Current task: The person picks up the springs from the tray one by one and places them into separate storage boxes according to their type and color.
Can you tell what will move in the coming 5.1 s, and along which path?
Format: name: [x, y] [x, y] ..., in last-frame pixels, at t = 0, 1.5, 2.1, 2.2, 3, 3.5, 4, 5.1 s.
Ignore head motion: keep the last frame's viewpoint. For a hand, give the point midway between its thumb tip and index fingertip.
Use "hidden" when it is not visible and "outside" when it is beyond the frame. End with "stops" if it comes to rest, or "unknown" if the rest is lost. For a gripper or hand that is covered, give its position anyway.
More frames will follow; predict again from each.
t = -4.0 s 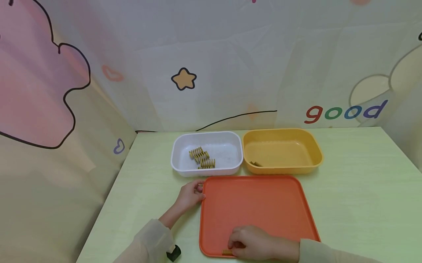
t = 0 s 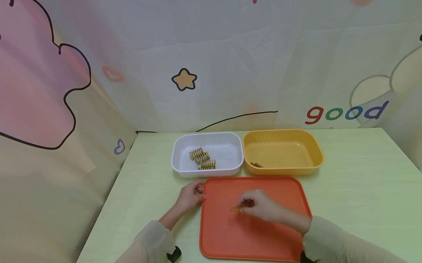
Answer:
small yellow spring: [236, 209] [246, 183] [250, 175] [250, 173] [252, 166] [253, 162] [255, 160] [257, 157]
right hand: [239, 204] [248, 181] [252, 172] [252, 170] [255, 164] [256, 161] [258, 159] [260, 156]

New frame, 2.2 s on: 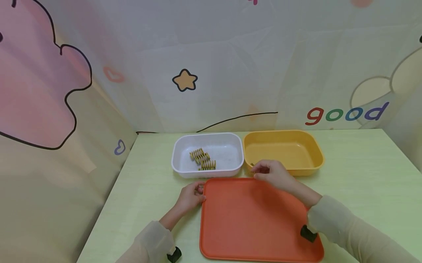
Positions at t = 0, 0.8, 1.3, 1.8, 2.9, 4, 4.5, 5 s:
small yellow spring: [251, 174] [252, 167] [254, 163] [255, 160] [258, 157] [257, 155] [259, 155] hidden
right hand: [253, 171] [255, 165] [256, 161] [258, 160] [260, 157] stops

